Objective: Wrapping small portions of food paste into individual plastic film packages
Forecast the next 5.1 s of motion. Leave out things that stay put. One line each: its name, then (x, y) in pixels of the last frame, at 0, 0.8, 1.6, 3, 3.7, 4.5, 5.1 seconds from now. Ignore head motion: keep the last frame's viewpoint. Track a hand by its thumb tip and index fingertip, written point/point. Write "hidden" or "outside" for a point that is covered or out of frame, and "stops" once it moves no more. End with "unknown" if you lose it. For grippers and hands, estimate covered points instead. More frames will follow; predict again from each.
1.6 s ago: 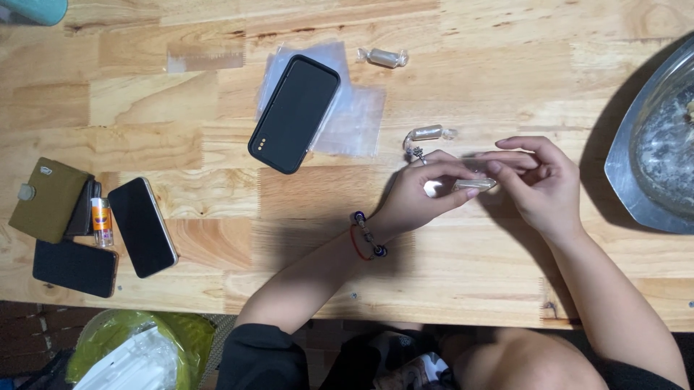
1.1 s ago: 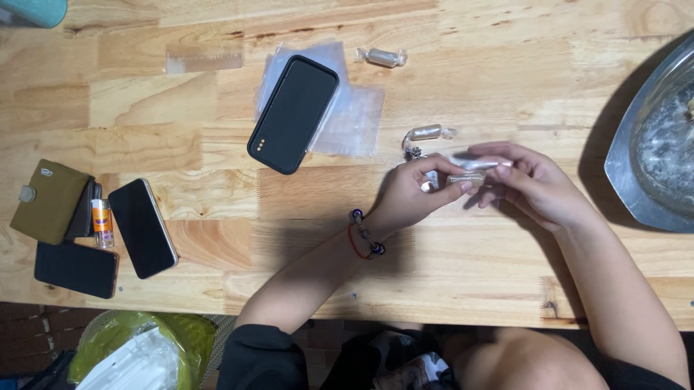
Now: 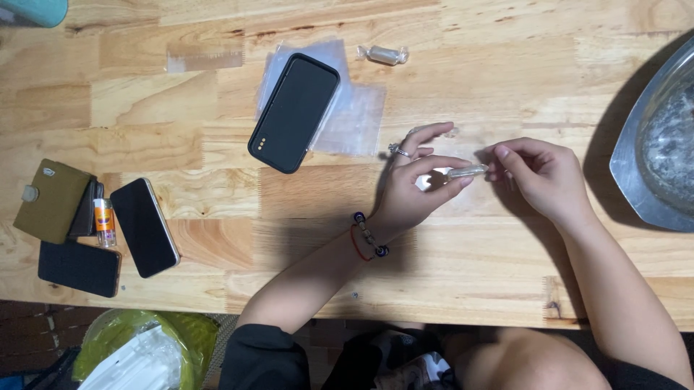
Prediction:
small beige food paste roll: (467, 171) (479, 200) (455, 165) (475, 167) (472, 175) (481, 171) (486, 177)
clear plastic film sheet: (486, 171) (450, 176) (459, 199) (505, 264) stops
left hand: (467, 180)/(465, 168) (486, 207)/(485, 194) (453, 169)/(451, 162) (468, 180)/(469, 172) (470, 183)/(477, 155) (457, 189)/(475, 173) (475, 193)/(478, 193)
right hand: (498, 148)/(484, 154) (469, 203)/(471, 197) (472, 200)/(477, 158) (480, 176)/(481, 162) (479, 185)/(480, 169) (492, 176)/(491, 162) (495, 183)/(487, 169)

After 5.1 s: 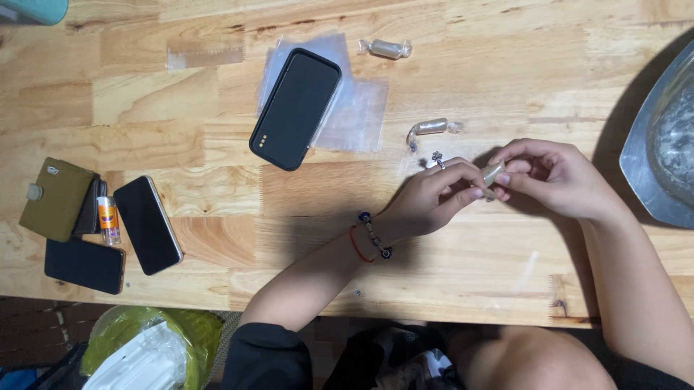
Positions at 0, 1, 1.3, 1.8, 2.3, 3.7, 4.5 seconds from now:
small beige food paste roll: (490, 174) (474, 174) (476, 175) (468, 171) (469, 167) (476, 177) (486, 208)
clear plastic film sheet: (510, 268) (510, 268) (510, 268) (510, 268) hidden (494, 177) (495, 201)
left hand: (479, 191)/(482, 192) (471, 181)/(463, 169) (479, 191)/(473, 155) (471, 177)/(472, 165) (471, 173)/(475, 161) (478, 187)/(481, 172) (488, 217)/(492, 205)
right hand: (500, 180)/(491, 166) (482, 191)/(484, 168) (485, 187)/(490, 168) (517, 182)/(512, 160) (470, 232)/(475, 231) (505, 161)/(491, 161) (519, 191)/(501, 178)

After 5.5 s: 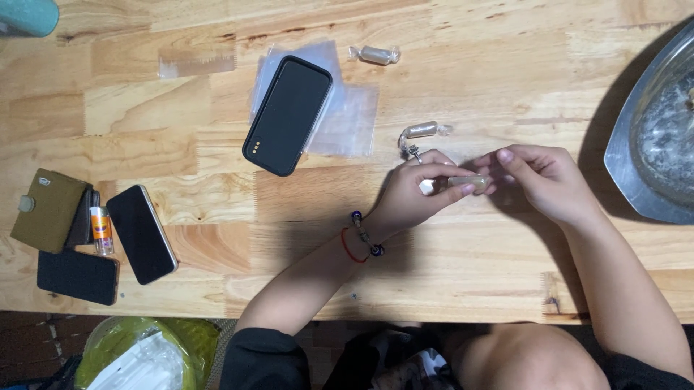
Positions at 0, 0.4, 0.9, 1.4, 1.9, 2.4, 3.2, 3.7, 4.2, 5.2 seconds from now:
clear plastic film sheet: (479, 177) (472, 174) (476, 182) (471, 179) (472, 181) (473, 176) (473, 178) (477, 188) (474, 192) (470, 179)
left hand: (470, 188)/(471, 176) (470, 183)/(465, 172) (465, 188)/(464, 167) (463, 184)/(457, 171) (464, 186)/(468, 165) (465, 184)/(468, 163) (464, 187)/(466, 165) (463, 185)/(462, 168) (463, 187)/(463, 172) (466, 187)/(455, 185)
right hand: (499, 155)/(476, 161) (479, 184)/(467, 171) (478, 187)/(465, 172) (465, 190)/(463, 171) (478, 183)/(472, 165) (477, 182)/(470, 167) (478, 181)/(473, 170) (479, 191)/(475, 166) (479, 188)/(475, 174) (480, 182)/(481, 182)

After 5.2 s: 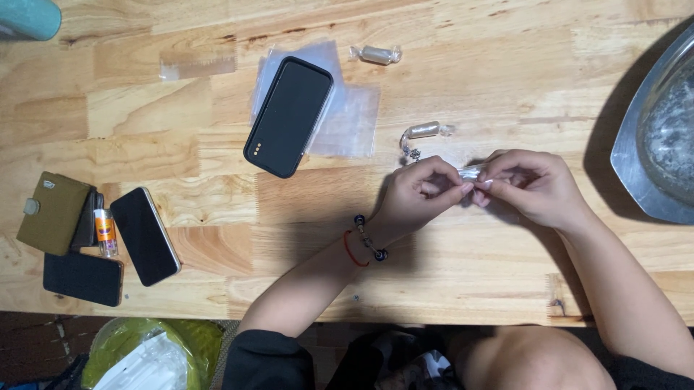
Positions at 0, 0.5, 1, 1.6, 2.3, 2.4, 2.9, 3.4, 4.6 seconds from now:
clear plastic film sheet: (473, 182) (471, 177) (477, 183) (483, 197) (482, 194) (482, 194) (480, 187) (477, 181) (475, 173)
left hand: (469, 189)/(458, 187) (463, 187)/(467, 164) (463, 188)/(469, 166) (466, 196)/(474, 175) (465, 197)/(472, 174) (465, 196)/(473, 173) (464, 191)/(472, 170) (461, 191)/(466, 169) (457, 173)/(469, 151)
right hand: (484, 184)/(485, 184) (487, 179)/(484, 186) (485, 184)/(478, 165) (495, 190)/(480, 169) (492, 187)/(485, 171) (491, 186)/(485, 172) (553, 144)/(516, 148) (482, 188)/(475, 168) (492, 173)/(481, 156)

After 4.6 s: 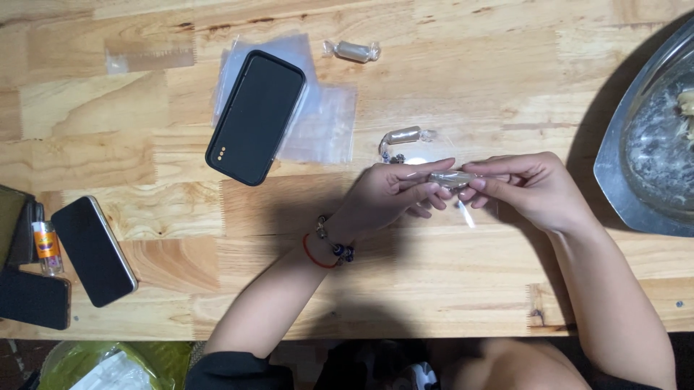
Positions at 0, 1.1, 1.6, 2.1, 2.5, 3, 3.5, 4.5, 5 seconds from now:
left hand: (438, 188)/(450, 163) (434, 190)/(452, 169) (431, 192)/(451, 169) (432, 193)/(450, 174) (434, 193)/(449, 172) (433, 189)/(449, 172) (434, 190)/(449, 175) (437, 185)/(455, 176) (447, 217)/(456, 176)
right hand: (474, 185)/(463, 167) (471, 183)/(463, 167) (474, 202)/(459, 158) (459, 204)/(451, 162) (463, 189)/(458, 166) (465, 187)/(454, 167) (472, 190)/(461, 170) (461, 191)/(455, 146) (459, 187)/(463, 162)

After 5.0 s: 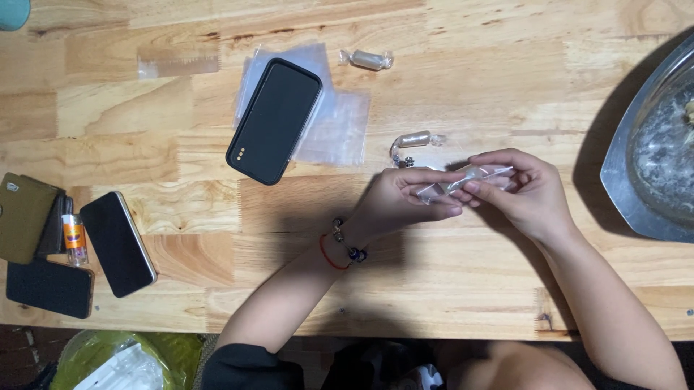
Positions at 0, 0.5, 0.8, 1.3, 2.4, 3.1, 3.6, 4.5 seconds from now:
small beige food paste roll: (460, 182) (455, 174) (453, 178) (458, 184) (454, 179) (455, 179) (461, 182) (457, 213)
clear plastic film sheet: (463, 182) (461, 174) (457, 178) (458, 184) (458, 179) (456, 179) (461, 182) (457, 213)
left hand: (455, 216)/(464, 177) (446, 191)/(453, 178) (444, 192)/(456, 178) (456, 215)/(462, 187) (448, 184)/(457, 169) (440, 179)/(450, 166) (443, 188)/(455, 168) (438, 214)/(449, 208)
right hand: (467, 189)/(471, 165) (544, 145)/(551, 127) (475, 203)/(469, 174) (472, 187)/(477, 185) (472, 187)/(489, 175) (483, 198)/(468, 156) (481, 176)/(480, 203) (478, 216)/(482, 228)

